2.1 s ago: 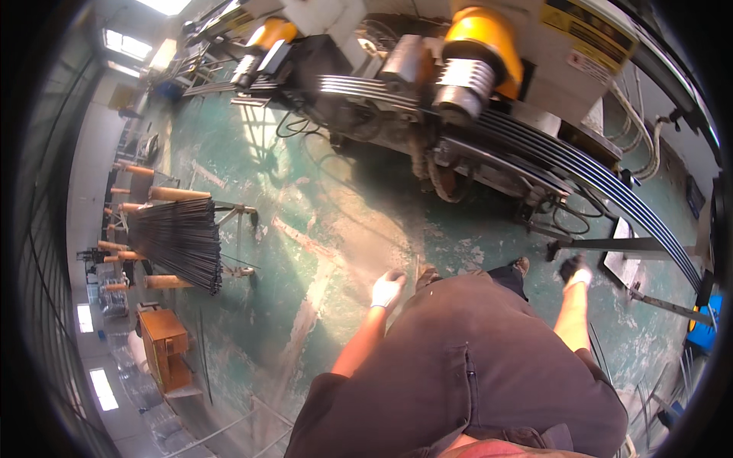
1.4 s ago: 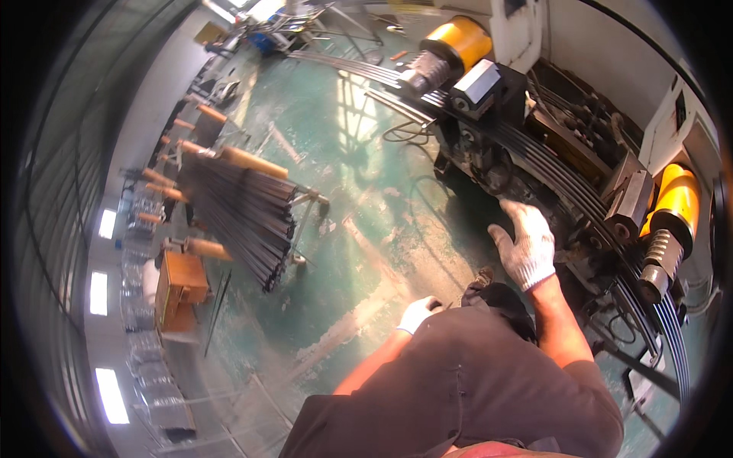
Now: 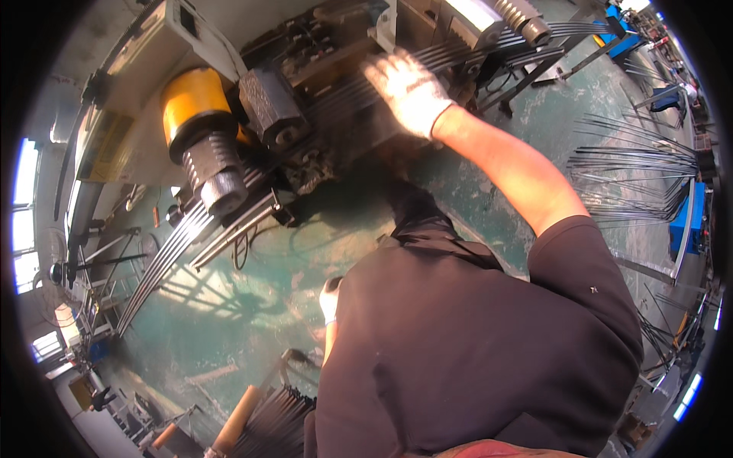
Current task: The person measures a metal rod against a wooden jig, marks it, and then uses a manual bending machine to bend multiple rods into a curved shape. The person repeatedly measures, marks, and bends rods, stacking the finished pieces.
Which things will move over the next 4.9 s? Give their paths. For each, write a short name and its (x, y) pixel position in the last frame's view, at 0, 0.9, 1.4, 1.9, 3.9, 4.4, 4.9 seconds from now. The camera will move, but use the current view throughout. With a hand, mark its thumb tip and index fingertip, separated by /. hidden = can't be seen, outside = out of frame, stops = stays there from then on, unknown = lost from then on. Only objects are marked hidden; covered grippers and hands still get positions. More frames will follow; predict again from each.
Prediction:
bundle of black metal rods: (361, 94) (361, 94) (361, 94) (361, 94) (351, 97) (352, 105) (360, 109)
left hand: (342, 278)/(342, 277) (279, 275)/(279, 272) (191, 282)/(193, 279) (171, 273)/(173, 267) unknown
right hand: (388, 87)/(369, 64) (389, 90)/(367, 50) (386, 94)/(371, 46) unknown

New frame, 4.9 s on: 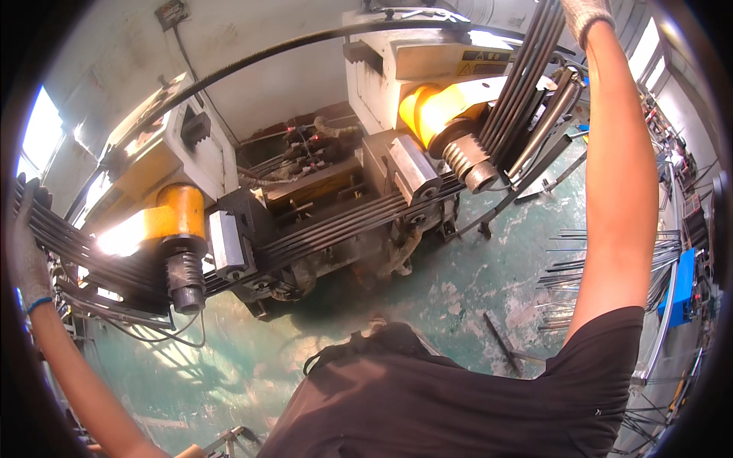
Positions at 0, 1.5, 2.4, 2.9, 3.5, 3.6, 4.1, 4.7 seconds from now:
bundle of black metal rods: (330, 232) (334, 268) (402, 428) outside outside outside outside outside
right hand: (491, 15)/(496, 14) (528, 62)/(521, 63) (465, 295)/(454, 284) outside outside outside outside outside

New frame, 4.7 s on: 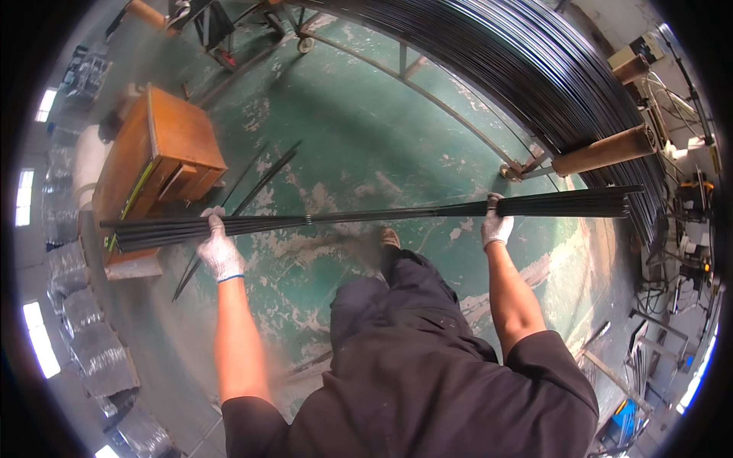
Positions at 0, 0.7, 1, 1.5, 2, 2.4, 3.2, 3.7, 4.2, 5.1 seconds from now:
bundle of black metal rods: (372, 215) (345, 211) (345, 212) (363, 218) (350, 221) (324, 219) (305, 219) (341, 212) (355, 214) (372, 227)
single bent black metal rod: hidden hidden hidden hidden hidden hidden hidden (340, 206) (411, 185) (494, 303)
left hand: (215, 214)/(213, 207) (200, 206)/(200, 201) (199, 209)/(199, 203) (193, 208)/(194, 204) (191, 208)/(190, 203) (195, 207)/(196, 205) (199, 209)/(196, 206) (194, 215)/(194, 209) (193, 215)/(192, 210) (193, 188)/(193, 183)
right hand: (493, 197)/(491, 196) (489, 218)/(491, 219) (489, 222)/(492, 221) (509, 226)/(512, 223) (517, 229)/(518, 227) (527, 228)/(526, 224) (547, 221)/(552, 220) (557, 148)/(555, 151) (631, 154)/(631, 152) (574, 442)/(569, 447)

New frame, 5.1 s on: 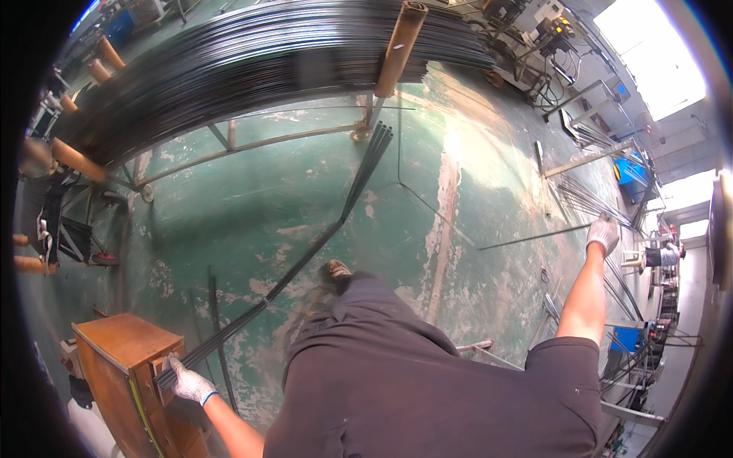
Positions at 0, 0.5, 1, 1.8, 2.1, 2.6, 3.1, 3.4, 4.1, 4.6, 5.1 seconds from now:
bundle of black metal rods: (307, 259) (306, 261) (307, 262) (288, 267) (279, 280) (282, 284) (281, 281) (289, 273) (275, 278) (275, 277) (259, 286)
single bent black metal rod: (439, 214) (397, 209) (384, 187) (328, 190) (270, 248) (248, 295) (262, 281) (269, 268) (256, 277) (256, 280) hidden
left hand: (170, 358)/(167, 356) (169, 357)/(166, 355) (171, 358)/(167, 356) (192, 376)/(189, 375) (196, 373)/(194, 374) (192, 368)/(189, 367) (196, 368)/(185, 369) (194, 364)/(185, 364) (194, 373)/(190, 370) stops
right hand: (602, 210)/(604, 218) (576, 256)/(574, 266) (523, 157)/(521, 161) (283, 124)/(291, 116) (213, 246)/(217, 232) (191, 380)/(187, 372) (179, 378)/(177, 376) (186, 380)/(183, 377) (379, 116)/(373, 108) (387, 139)/(387, 138) (403, 147)/(403, 149)

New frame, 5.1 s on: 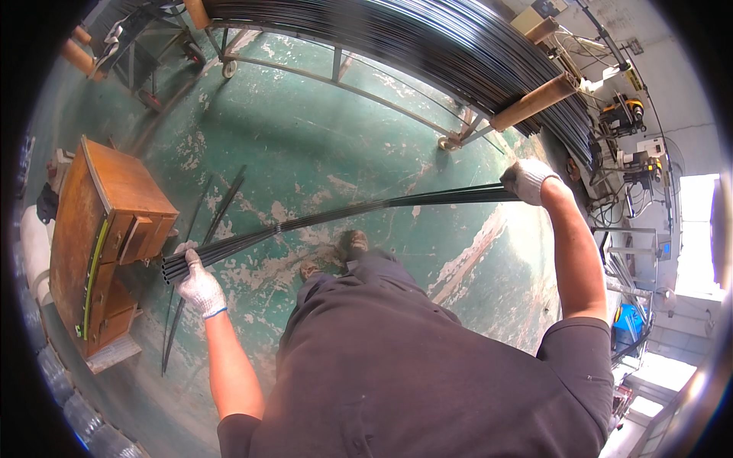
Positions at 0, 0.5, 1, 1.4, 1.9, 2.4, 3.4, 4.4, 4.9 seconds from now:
bundle of black metal rods: (332, 214) (324, 215) (325, 220) (360, 211) (368, 214) (368, 213) (370, 214) (327, 222) (327, 222)
right hand: (513, 184)/(510, 184) (526, 187)/(525, 171) (501, 178)/(505, 176) (494, 178)/(496, 176) (492, 178)/(492, 176) (490, 177)/(492, 178) (488, 176)/(489, 176) (495, 173)/(497, 173) (495, 172)/(498, 173)

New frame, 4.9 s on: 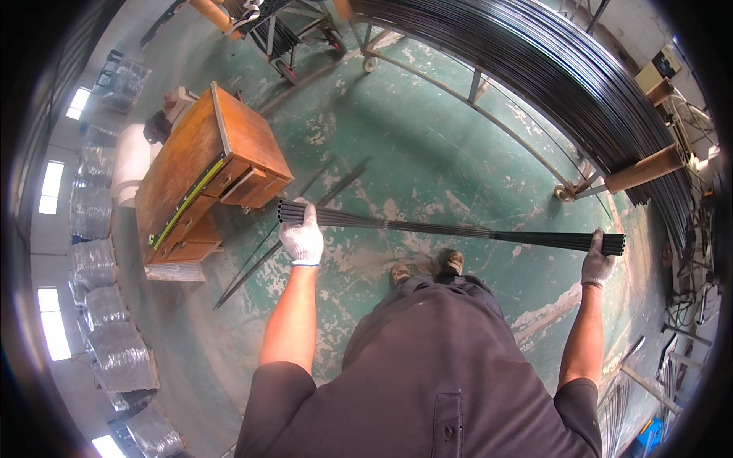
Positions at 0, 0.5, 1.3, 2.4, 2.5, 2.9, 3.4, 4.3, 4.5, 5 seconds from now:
bundle of black metal rods: (439, 229) (438, 230) (444, 225) (500, 160) (503, 157) (504, 154) (501, 157) stops
single bent black metal rod: hidden hidden hidden hidden hidden hidden hidden (509, 56) (478, 54) (345, 15)
left hand: (309, 206)/(303, 200) (308, 205)/(302, 200) (318, 178)/(312, 175) (459, 27)/(454, 23) (466, 25)/(461, 21) (471, 24)/(464, 23) (473, 33)/(467, 31) (395, 8)/(390, 7) (354, 51)/(350, 55) (257, 84)/(261, 87)
right hand: (598, 232)/(600, 234) (597, 231)/(599, 232) (589, 216)/(589, 217) (640, 169)/(638, 176) (639, 166)/(638, 173) (635, 158)/(637, 165) (630, 164)/(628, 178) (644, 102)/(640, 103) (630, 43)/(625, 48) unknown

